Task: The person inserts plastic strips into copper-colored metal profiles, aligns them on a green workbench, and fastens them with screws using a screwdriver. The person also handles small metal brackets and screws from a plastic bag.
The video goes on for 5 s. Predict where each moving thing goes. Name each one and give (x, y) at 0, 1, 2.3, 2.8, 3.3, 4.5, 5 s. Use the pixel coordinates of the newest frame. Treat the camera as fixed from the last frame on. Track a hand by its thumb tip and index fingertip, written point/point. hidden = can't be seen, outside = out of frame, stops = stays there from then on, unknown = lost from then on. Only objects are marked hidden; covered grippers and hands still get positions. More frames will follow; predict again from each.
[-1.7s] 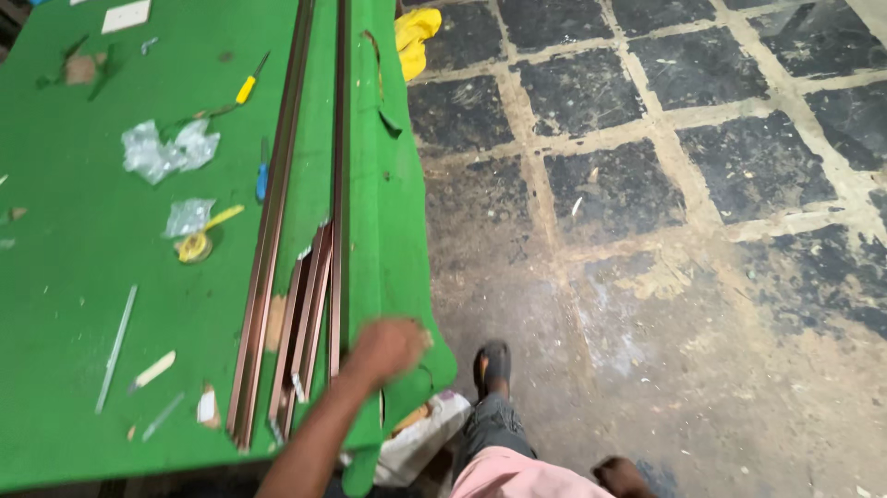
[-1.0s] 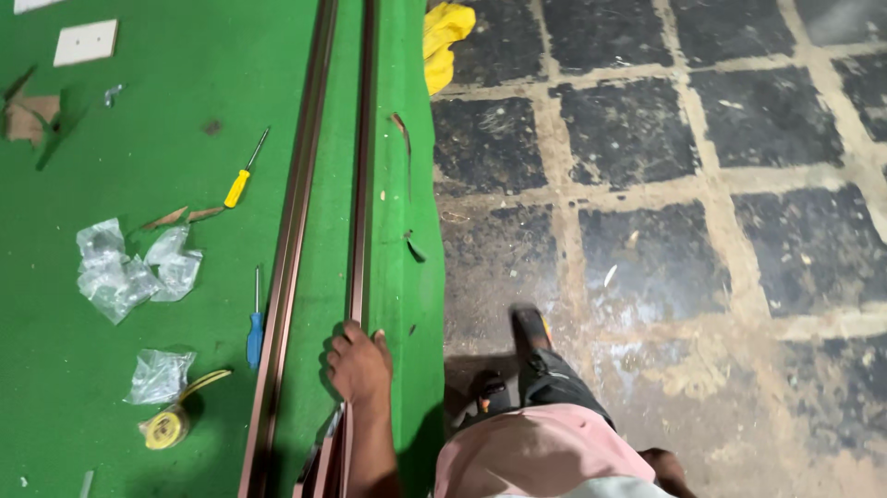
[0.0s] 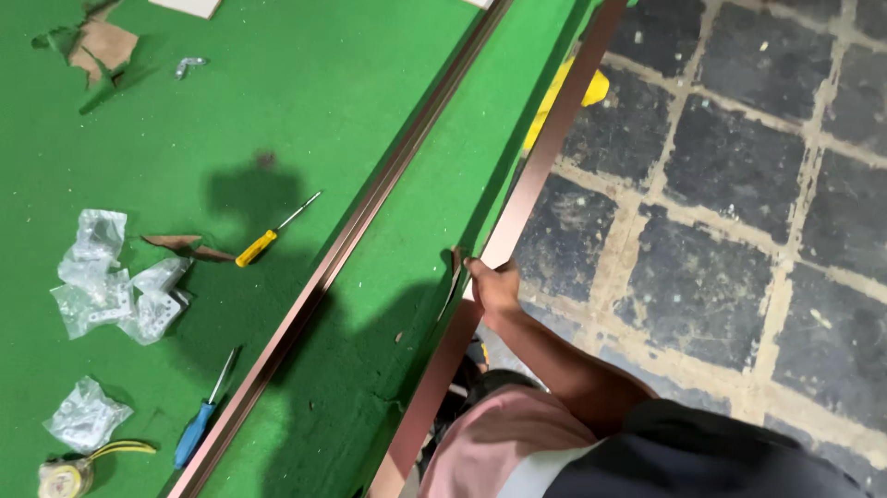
long copper metal profile: (502, 246) (586, 301) (460, 308) (451, 269) (457, 261) (477, 224) hidden
long copper metal profile: (353, 228) (353, 228) (396, 235) (353, 244) (376, 238) (365, 190) (412, 129)
left hand: (346, 478)/(327, 471) (448, 273)/(455, 244) (366, 420)/(333, 392) (364, 476)/(326, 474) (356, 475)/(325, 475) (379, 422)/(363, 431) unknown
right hand: (472, 261)/(477, 252) (790, 333)/(777, 326) (375, 259)/(374, 245) (318, 303)/(308, 301) (356, 307)/(329, 285) (334, 260)/(322, 234) (425, 12)/outside

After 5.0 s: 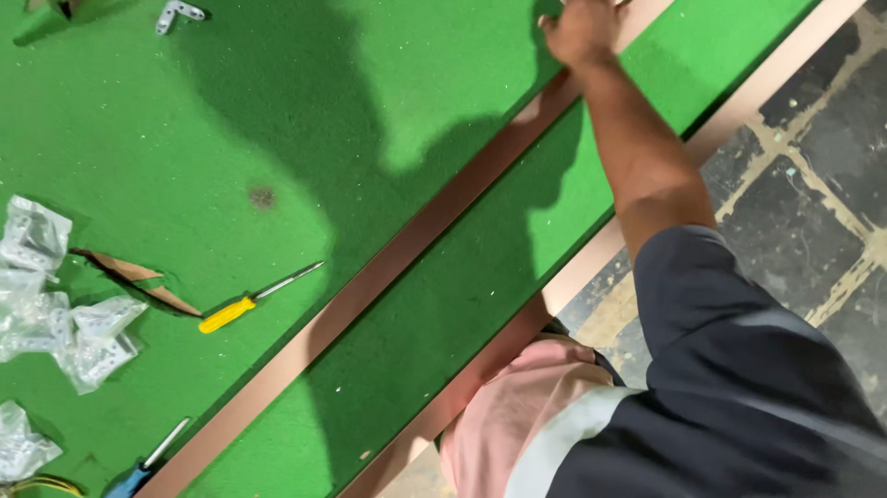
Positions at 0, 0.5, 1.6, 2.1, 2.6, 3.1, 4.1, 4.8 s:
long copper metal profile: hidden hidden (430, 451) outside outside outside outside outside
long copper metal profile: (437, 221) (437, 221) (437, 221) (437, 221) (316, 293) (293, 319) (194, 413) (194, 413)
white square plate with a hole: hidden (429, 303) (405, 361) outside outside stops
shiny metal handle bar: hidden hidden (416, 362) outside outside stops
right hand: (528, 32)/(552, 18) (460, 233)/(441, 209) (429, 358)/(388, 330) outside (236, 426)/(215, 390) (224, 414)/(202, 388) outside outside

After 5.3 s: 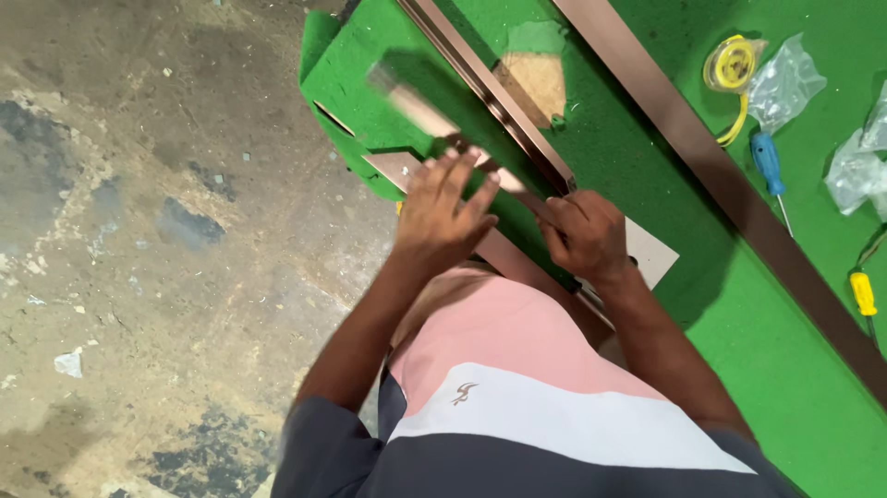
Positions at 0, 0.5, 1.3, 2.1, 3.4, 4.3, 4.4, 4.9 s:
long copper metal profile: (603, 332) (603, 332) (603, 332) (603, 332) (603, 332) (603, 332) (800, 415) (783, 454)
long copper metal profile: (762, 228) (762, 228) (762, 228) (795, 253) (787, 249) (833, 284) stops
short copper metal profile: (464, 149) (315, 52) (410, 17) (418, 23) (437, 77) (521, 20) stops
short copper metal profile: (485, 94) (477, 78) (727, 276) (744, 283) stops
left hand: (491, 215)/(489, 173) (326, 88)/(296, 27) (431, 42)/(385, 17) (439, 49)/(397, 22) (462, 82)/(425, 44) (516, 181)/(505, 155) (530, 224)/(520, 207) (532, 235)/(507, 230)
right hand: (541, 212)/(549, 201) (534, 156)/(558, 132) (685, 193)/(715, 177) (649, 110)/(693, 91) (669, 132)/(702, 120) (652, 201)/(689, 187) (645, 241)/(670, 232) (683, 354)/(692, 359)

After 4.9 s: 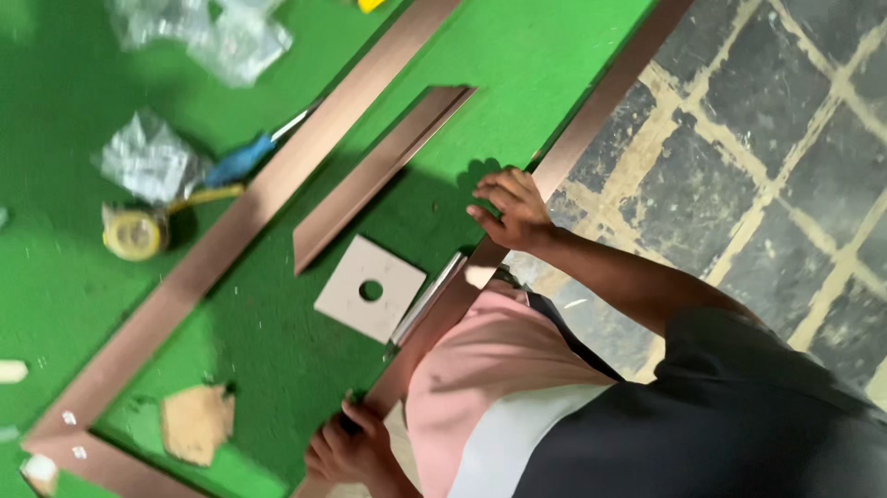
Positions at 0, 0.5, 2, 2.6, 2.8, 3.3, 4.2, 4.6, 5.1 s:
long copper metal profile: (554, 169) (611, 71) (390, 395) (380, 394) (385, 376) (375, 379) (360, 380) (389, 377) (383, 377)
long copper metal profile: (367, 76) (413, 16) (194, 266) stops
blue-handled screwdriver: (256, 149) (256, 149) (204, 370) outside outside outside outside outside outside
left hand: (344, 400)/(342, 421) (341, 396)/(334, 410) (318, 448)/outside (304, 451)/(319, 454) (307, 443)/(330, 434) (305, 449)/(324, 448) (301, 453)/(323, 442) (302, 442)/(316, 446) outside
right hand: (471, 206)/(478, 190) outside (180, 298)/(197, 303) outside outside outside outside outside outside

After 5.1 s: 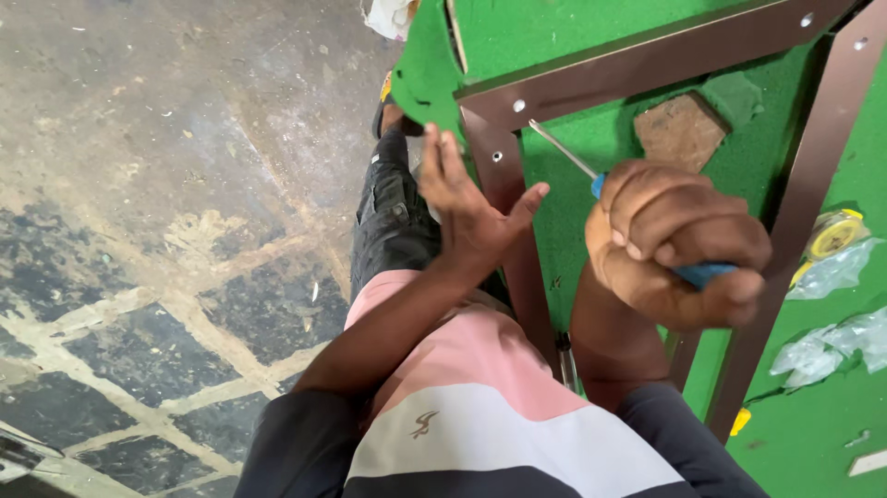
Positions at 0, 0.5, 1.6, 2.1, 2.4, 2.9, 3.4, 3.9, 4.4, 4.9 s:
long copper metal profile: (776, 277) (776, 277) (776, 277) (776, 277) (776, 277) (776, 277) (776, 277) (776, 277) (826, 373) (830, 403)
short copper metal profile: (658, 58) (635, 44) (681, 41) (707, 32) (710, 36) (701, 32) (680, 46) (654, 48) stops
blue-handled screwdriver: (610, 194) (551, 169) outside (882, 75) (880, 86) outside outside outside hidden hidden
left hand: (545, 179)/(443, 135) (534, 116)/(531, 62) (716, 86)/outside (732, 64)/outside (737, 58)/outside (740, 59)/outside (729, 63)/outside (770, 85)/(789, 25) (757, 185)/(797, 143) (747, 184)/(818, 134)
right hand: (771, 295)/(675, 257) (605, 248)/(587, 237) outside outside outside outside outside outside unknown

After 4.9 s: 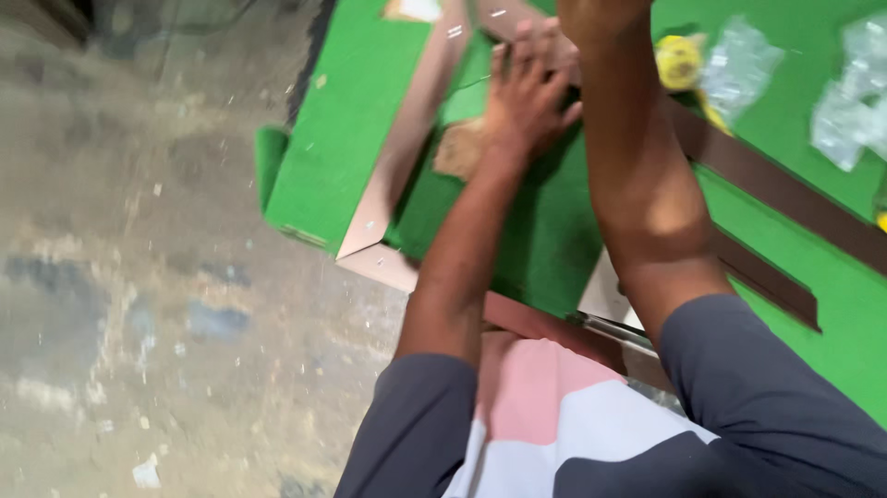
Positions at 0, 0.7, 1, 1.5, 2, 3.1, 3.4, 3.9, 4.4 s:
long copper metal profile: (596, 346) (782, 407) (682, 386) (794, 444) stops
long copper metal profile: (790, 194) (823, 240) stops
small clear plastic bag of hardware: (740, 69) (740, 69) (744, 50) (577, 269) (546, 286) (535, 209) (542, 227) (578, 235) (577, 238)
left hand: (576, 106)/(569, 43) (464, 271)/(461, 266) (486, 285)/(480, 283) (554, 273)/(549, 245) (554, 232)/(528, 247) (519, 132)/(512, 173) (535, 149)/(520, 192) (575, 204)/(545, 177) (566, 231)/(562, 235)

